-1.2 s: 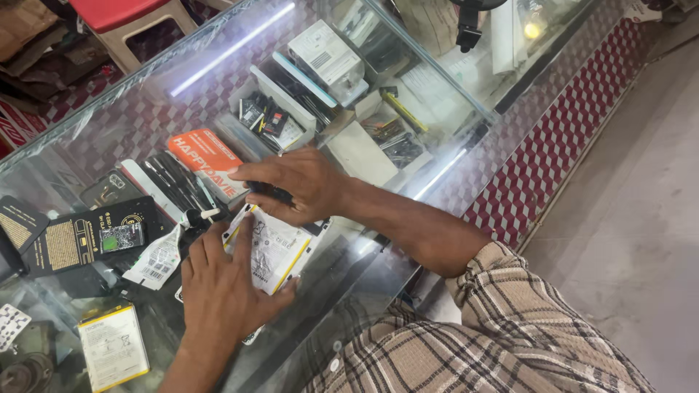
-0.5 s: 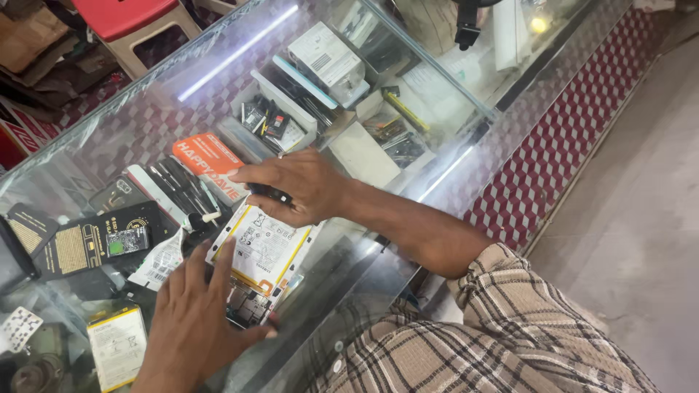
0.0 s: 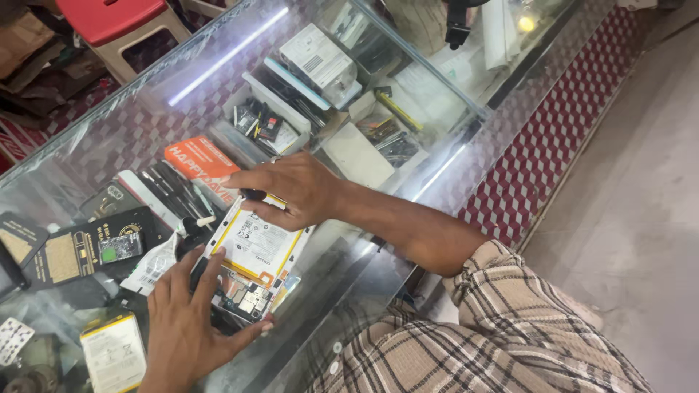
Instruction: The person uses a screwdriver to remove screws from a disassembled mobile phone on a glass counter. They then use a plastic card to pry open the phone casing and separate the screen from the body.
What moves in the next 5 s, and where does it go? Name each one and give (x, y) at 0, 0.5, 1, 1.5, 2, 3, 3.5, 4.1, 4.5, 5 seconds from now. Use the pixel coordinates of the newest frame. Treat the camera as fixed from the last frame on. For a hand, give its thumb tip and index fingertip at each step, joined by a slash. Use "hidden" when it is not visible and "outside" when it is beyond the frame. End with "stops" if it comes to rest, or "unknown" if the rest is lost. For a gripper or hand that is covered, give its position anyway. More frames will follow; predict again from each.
blue-handled screwdriver: (255, 195) (251, 200) (251, 205) (251, 205) (253, 211) (254, 210) (255, 213) (258, 209) (260, 203) (276, 192)
left hand: (268, 325)/(217, 253) (268, 325)/(223, 251) (266, 322)/(224, 252) (263, 322)/(223, 250) (264, 314)/(223, 250) (268, 313)/(230, 248) (265, 308)/(232, 249) (265, 307)/(237, 249) (260, 304)/(229, 249) (264, 298)/(224, 239)
right hand: (246, 208)/(233, 181) (244, 213)/(227, 186) (242, 219)/(222, 194) (242, 218)/(222, 192) (246, 221)/(225, 201) (249, 219)/(230, 199) (250, 222)/(229, 201) (254, 217)/(235, 195) (255, 212)/(237, 188) (279, 206)/(280, 163)

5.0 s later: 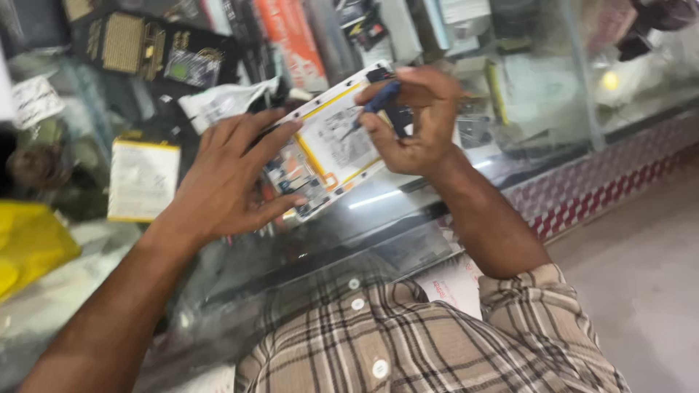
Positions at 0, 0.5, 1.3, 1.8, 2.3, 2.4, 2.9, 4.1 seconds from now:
opened white phone with exposed battery: (339, 142) (339, 139) (339, 132) (336, 129) (296, 156) (290, 189) (298, 188) (366, 140)
blue-handled screwdriver: (376, 104) (408, 56) (441, 90) (445, 98) (399, 194) (391, 221) (373, 137) (461, 100)
left hand: (300, 202)/(292, 122) (317, 231)/(307, 124) (272, 176)/(283, 108) (257, 159)/(276, 113) (194, 113)/(256, 115) (195, 109)/(248, 123) (265, 74)/(251, 93) (411, 63)/(361, 45)
right hand: (364, 120)/(407, 75) (403, 68)/(407, 34) (408, 141)/(407, 99) (407, 128)/(408, 106) (371, 194)/(365, 170) (363, 241)/(345, 196) (332, 144)/(328, 137) (420, 100)/(418, 83)

